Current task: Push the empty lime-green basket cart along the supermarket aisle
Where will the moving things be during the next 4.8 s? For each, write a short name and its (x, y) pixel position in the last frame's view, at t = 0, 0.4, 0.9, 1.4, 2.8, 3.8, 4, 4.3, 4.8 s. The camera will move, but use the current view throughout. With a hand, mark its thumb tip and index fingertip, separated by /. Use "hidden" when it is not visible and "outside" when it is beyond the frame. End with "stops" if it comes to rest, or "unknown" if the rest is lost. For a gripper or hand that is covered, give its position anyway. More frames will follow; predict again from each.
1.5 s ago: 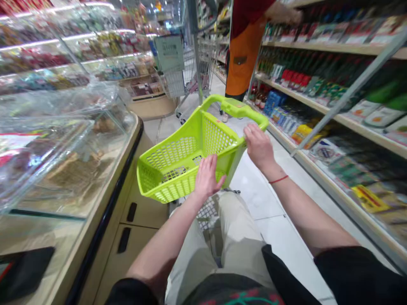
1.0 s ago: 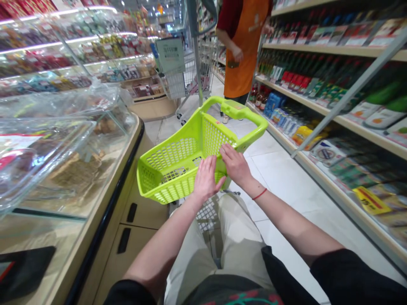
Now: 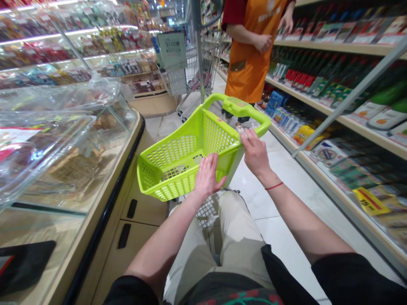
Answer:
crumpled white wipe: (241, 130) hidden hidden hidden (264, 128) (251, 136) (248, 138) (267, 120) hidden
left hand: (225, 177)/(217, 154) (225, 177)/(218, 154) (224, 176)/(218, 153) (220, 174)/(219, 154) (222, 171)/(218, 150) (250, 165)/(246, 139) (248, 166)/(245, 140) stops
right hand: (248, 146)/(238, 134) (241, 149)/(239, 132) (251, 145)/(243, 132) (252, 145)/(245, 131) (267, 132)/(257, 125) (256, 139)/(249, 129) (251, 142)/(242, 134) (268, 124)/(260, 118) (259, 135)/(249, 126)

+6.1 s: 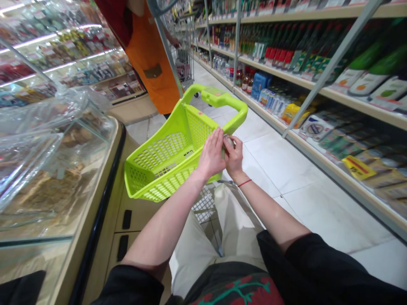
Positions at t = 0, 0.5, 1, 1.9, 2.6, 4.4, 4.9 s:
crumpled white wipe: (230, 141) (229, 130) (243, 116) (242, 105) (237, 109) hidden (218, 157)
left hand: (222, 156)/(224, 131) (222, 157)/(224, 131) (220, 160)/(224, 132) (221, 160)/(225, 131) (221, 161)/(224, 132) (223, 154)/(223, 132) (213, 165)/(210, 141)
right hand: (226, 146)/(223, 132) (233, 133)/(230, 123) (244, 120)/(242, 110) (242, 111)/(237, 102) (236, 108)/(232, 102) (217, 156)/(217, 144) (218, 163)/(223, 149)

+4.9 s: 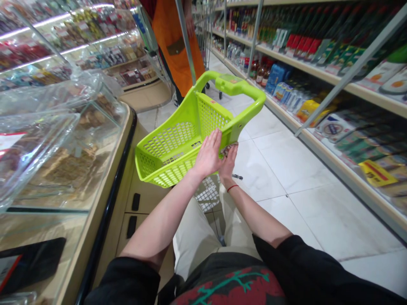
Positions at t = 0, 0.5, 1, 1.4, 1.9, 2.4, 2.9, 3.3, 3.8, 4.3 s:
crumpled white wipe: (228, 150) (228, 142) (227, 136) (225, 151) (226, 148) (225, 135) (226, 143) (227, 144) (227, 138) (227, 150)
right hand: (227, 156)/(234, 142) (227, 150)/(235, 136) (227, 143)/(234, 127) (226, 156)/(233, 144) (226, 154)/(233, 141) (224, 138)/(234, 124) (225, 146)/(233, 133) (227, 151)/(233, 136) (228, 142)/(237, 125) (227, 155)/(233, 141)

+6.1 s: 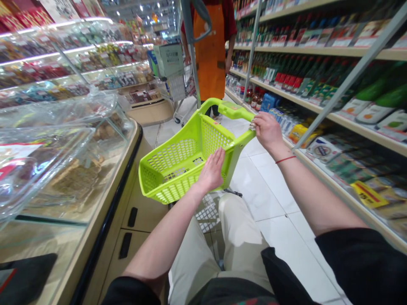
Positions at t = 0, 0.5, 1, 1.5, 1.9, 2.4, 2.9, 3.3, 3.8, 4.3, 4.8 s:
lime-green basket cart: (194, 155) (194, 154) (194, 152) (195, 151) (195, 150) (197, 143) (197, 144) (196, 143) (193, 148) stops
crumpled white wipe: (253, 126) (252, 131) (242, 143) (237, 146) (229, 152) (189, 165) (203, 149) (202, 141) (173, 153) (173, 155) (190, 151)
left hand: (217, 177)/(224, 152) (209, 181)/(208, 159) (196, 176)/(193, 157) (216, 175)/(206, 153) (208, 175)/(199, 154) (198, 169)/(189, 149) (182, 166)/(175, 149) (180, 165)/(174, 145) (166, 167)/(158, 149) (166, 165)/(157, 149) (168, 165)/(167, 151)
right hand: (256, 125)/(249, 126) (254, 129)/(250, 131) (242, 143)/(239, 145) (235, 144)/(237, 150) (228, 151)/(229, 156) (191, 163)/(185, 162) (204, 146)/(198, 145) (201, 138)/(199, 140) (171, 150)/(170, 147) (174, 150)/(170, 151) (164, 149)/(165, 154)

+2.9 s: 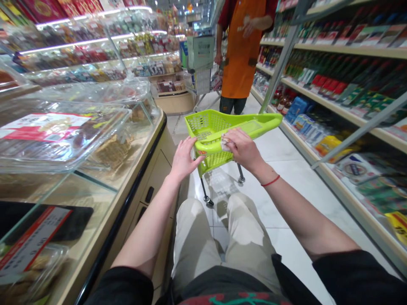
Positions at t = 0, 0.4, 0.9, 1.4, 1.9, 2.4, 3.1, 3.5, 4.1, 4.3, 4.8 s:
lime-green basket cart: (221, 137) (220, 136) (216, 141) (213, 141) (214, 140) (211, 139) stops
crumpled white wipe: (226, 143) (227, 135) (197, 142) (196, 144) (213, 143) (228, 141) (216, 145) (218, 139) (228, 137) (213, 134) (232, 138)
left hand: (202, 157)/(199, 139) (201, 154)/(199, 135) (187, 155)/(184, 136) (187, 153)/(182, 136) (190, 153)/(191, 139) (190, 151)/(192, 141) (195, 150)/(194, 140) (197, 150)/(196, 139) (195, 150)/(195, 140) (196, 150)/(196, 140) (194, 150)/(193, 140)
right hand: (228, 140)/(222, 138) (227, 132)/(223, 133) (196, 139)/(195, 136) (198, 140)/(194, 140) (190, 137)/(189, 142) (224, 126)/(221, 130) (215, 130)/(211, 132) (218, 128)/(213, 127) (225, 129)/(221, 131) (214, 131)/(211, 133) (230, 128)/(226, 129)

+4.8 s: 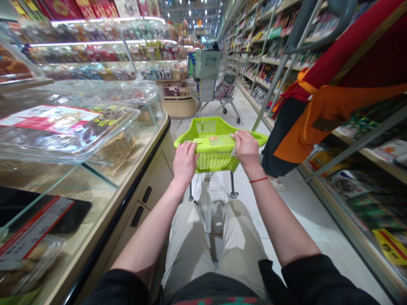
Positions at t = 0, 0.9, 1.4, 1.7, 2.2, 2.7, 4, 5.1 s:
crumpled white wipe: (234, 145) (232, 145) (230, 139) (229, 136) hidden hidden hidden (240, 137)
right hand: (233, 136)/(229, 136) (230, 135)/(228, 137) (199, 140)/(196, 142) (228, 133)/(226, 136) (198, 138)/(197, 140) (219, 133)/(216, 136) (202, 141)/(198, 138) (244, 136)/(239, 133)

